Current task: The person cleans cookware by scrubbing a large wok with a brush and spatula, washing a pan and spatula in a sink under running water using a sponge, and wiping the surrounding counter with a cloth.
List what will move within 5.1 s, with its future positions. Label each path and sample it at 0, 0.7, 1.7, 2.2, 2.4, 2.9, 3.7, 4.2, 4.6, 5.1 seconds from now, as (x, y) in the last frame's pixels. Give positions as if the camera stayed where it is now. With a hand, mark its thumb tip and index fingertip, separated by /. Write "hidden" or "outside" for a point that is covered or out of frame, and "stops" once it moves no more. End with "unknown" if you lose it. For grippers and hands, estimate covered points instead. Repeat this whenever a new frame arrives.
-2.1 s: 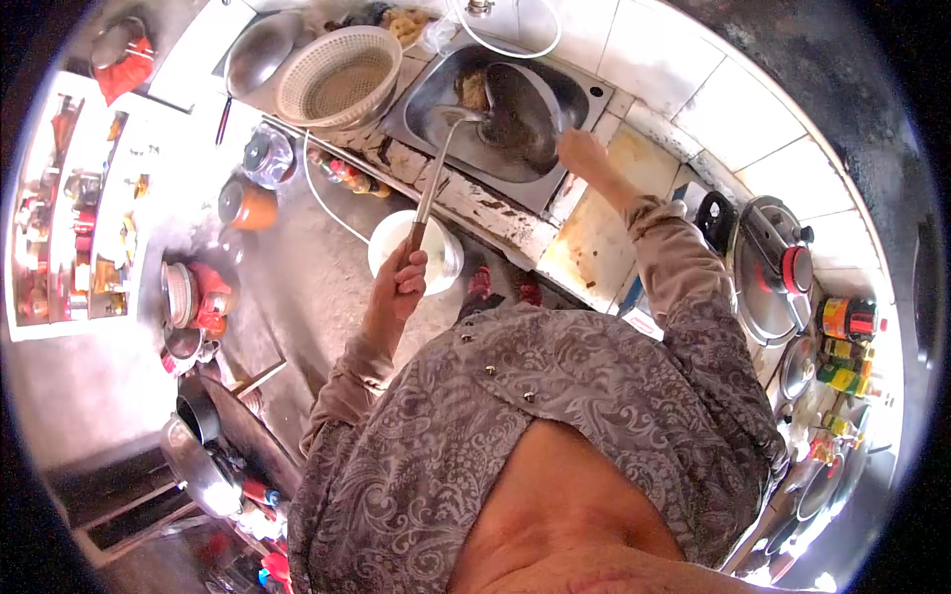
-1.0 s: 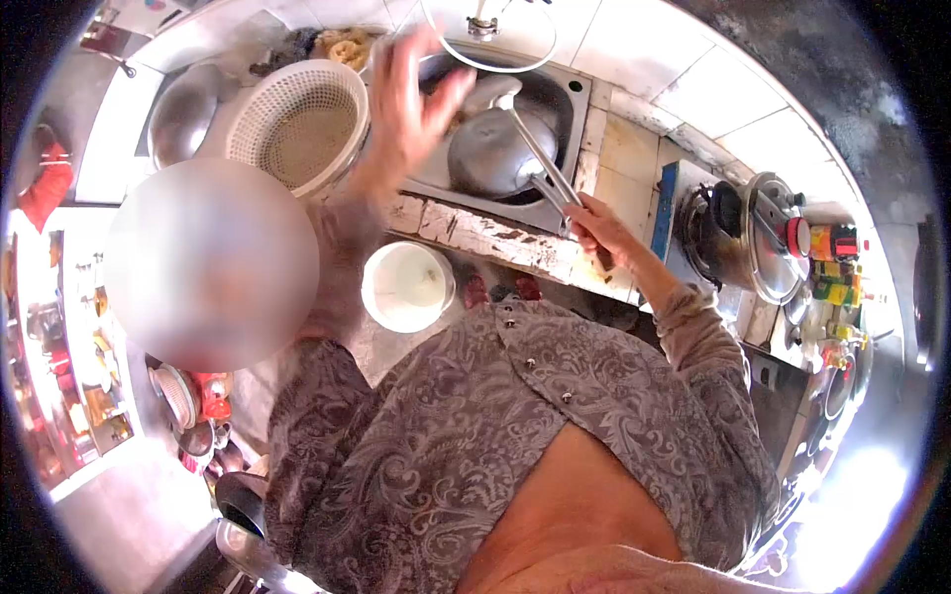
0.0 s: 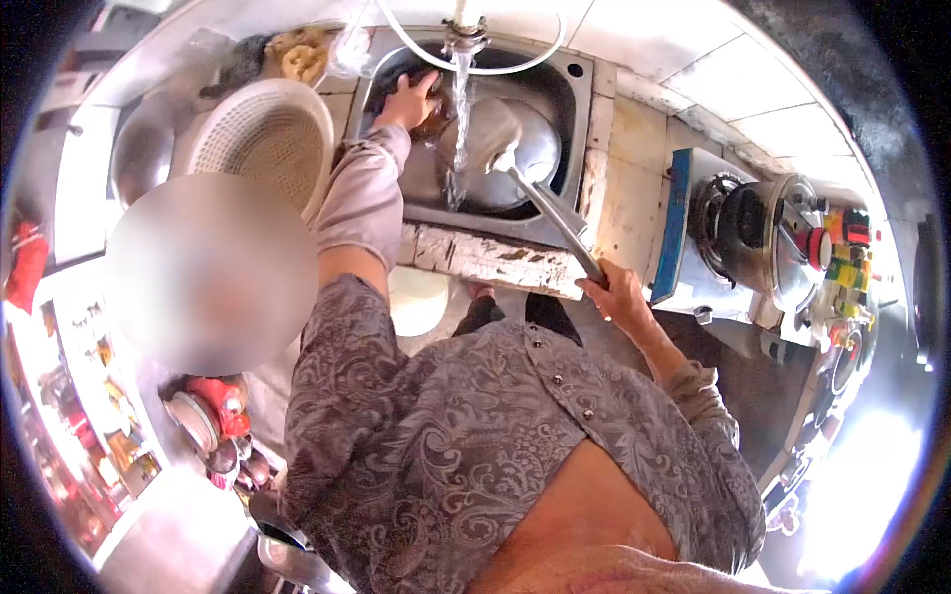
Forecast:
metal spatula with wooden handle: (532, 190) (527, 193) (538, 181) (525, 191) (548, 177) (554, 185) (531, 225) (529, 220) (493, 180) (437, 192)
yellow-brown scrubbing sponge: (429, 113) (464, 106) (454, 107) (464, 109) (394, 122) (406, 130) (428, 130) (425, 143) (433, 184) (414, 212)
left hand: (432, 99)/(429, 76) (461, 121)/(460, 112) (462, 136)/(457, 114) (455, 118)/(460, 103) (401, 111)/(396, 102) (418, 127)/(417, 119) (440, 141)/(444, 111) (434, 126)/(436, 117) (425, 165)/(405, 152) (452, 204)/(455, 205)
right hand: (579, 282)/(599, 284) (570, 273)/(590, 273) (561, 268)/(574, 278) (576, 278)/(591, 275) (587, 261)/(590, 252) (598, 271)/(595, 267) (575, 271)/(560, 292) (586, 275)/(569, 295) (521, 204)/(513, 224) (556, 212)/(558, 193)

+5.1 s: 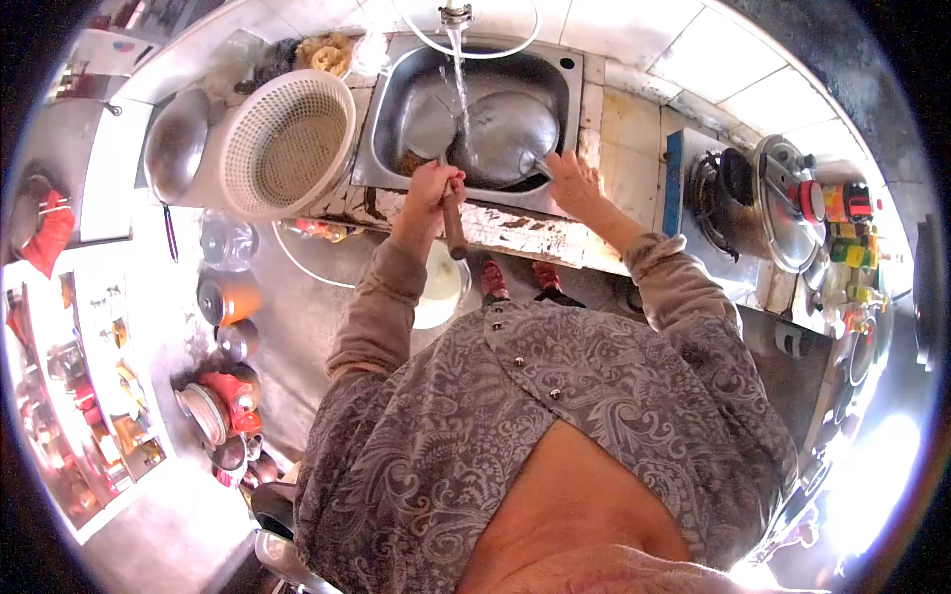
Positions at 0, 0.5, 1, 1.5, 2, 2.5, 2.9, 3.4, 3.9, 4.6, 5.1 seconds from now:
metal spatula with wooden handle: (443, 163) (439, 168) (429, 147) (496, 158) (496, 158) (496, 158) (496, 158) hidden hidden hidden hidden
small steel pan with handle: (508, 138) (524, 110) (521, 120) (523, 97) (523, 97) (523, 97) (523, 97) hidden hidden hidden hidden
left hand: (455, 169)/(457, 171) (439, 191)/(446, 164) (437, 157)/(434, 157) (461, 89)/(471, 93) (491, 94)/(476, 78) outside outside (681, 217)/(681, 197) (767, 380)/(774, 369) (841, 410)/(854, 406) (843, 387)/(851, 381)
right hand: (551, 181)/(552, 163) (586, 146)/(584, 135) (579, 153)/(577, 141) (515, 94)/(491, 102) (468, 54)/(441, 66) (464, 166)/(470, 157) (589, 176)/(593, 168) (654, 427)/(655, 428) (654, 487)/(652, 489) (814, 468)/(814, 464) (839, 437)/(836, 437)

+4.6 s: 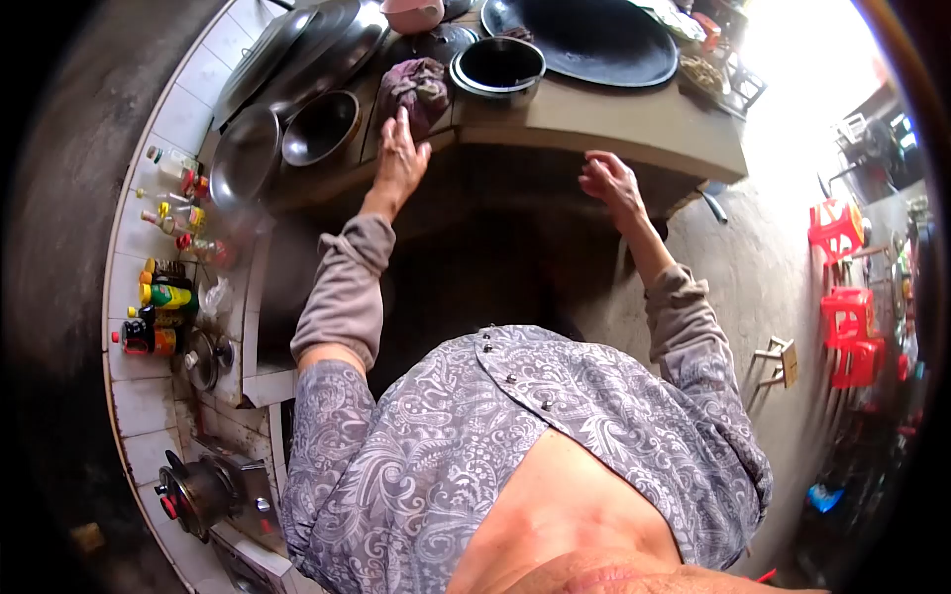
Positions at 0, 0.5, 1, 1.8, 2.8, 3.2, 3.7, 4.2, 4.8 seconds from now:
pink and grey cloth: (415, 92) (410, 102) (408, 190) (530, 96) (707, 120) (708, 116) (550, 112) (493, 114) (489, 83)
deep steel pot with spoon: (498, 70) (495, 62) (471, 77) (395, 104) stops
bamboo wok brush: (513, 36) (513, 36) (513, 36) (513, 36) (513, 36) (513, 36) (513, 36) (489, 67) (599, 95)
dark chopsticks: (710, 99) (710, 99) (710, 99) (710, 99) (755, 142) (745, 127) (678, 93) (673, 102) (673, 102)
left hand: (426, 144)/(402, 108) (425, 110)/(413, 91) (405, 180)/(403, 166) (519, 107)/(524, 86) (721, 143)/(724, 119) (723, 136)/(727, 124) (564, 129)/(563, 107) (491, 111)/(483, 99) (508, 90)/(496, 75)
right hand: (594, 162)/(589, 159) (531, 68)/(537, 74) (508, 85)/(513, 84) (550, 52)/(554, 45) (762, 164)/(762, 160) (749, 135)/(751, 135) (675, 102)/(672, 89) (483, 69)/(475, 59) (584, 76)/(590, 86)

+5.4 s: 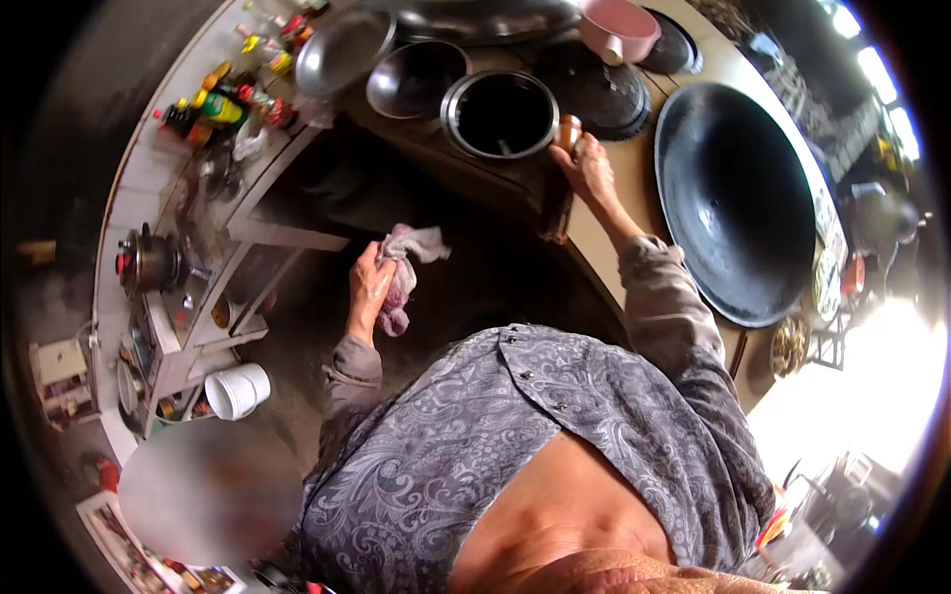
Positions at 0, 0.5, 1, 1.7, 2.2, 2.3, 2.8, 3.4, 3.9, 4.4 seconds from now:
pink and grey cloth: (401, 270) (350, 117) (372, 70) (365, 92) (365, 92) (365, 92) hidden hidden hidden hidden
left hand: (391, 256)/(387, 248) (354, 120)/(349, 101) (367, 88)/(367, 69) (338, 146)/(338, 137) (415, 474)/(419, 476) (417, 500)/(421, 501) (329, 486)/(329, 482) (314, 500)/(317, 504) (153, 448)/(156, 444) (122, 408)/(126, 404)
right hand: (552, 153)/(584, 141) (603, 183)/(616, 169) (642, 239)/(649, 229) (610, 306)/(612, 304) (467, 327)/(477, 325) (444, 328)/(449, 327) (341, 364)/(343, 362) (174, 357)/(179, 354) (130, 342)/(130, 338) (117, 369)/(125, 368)

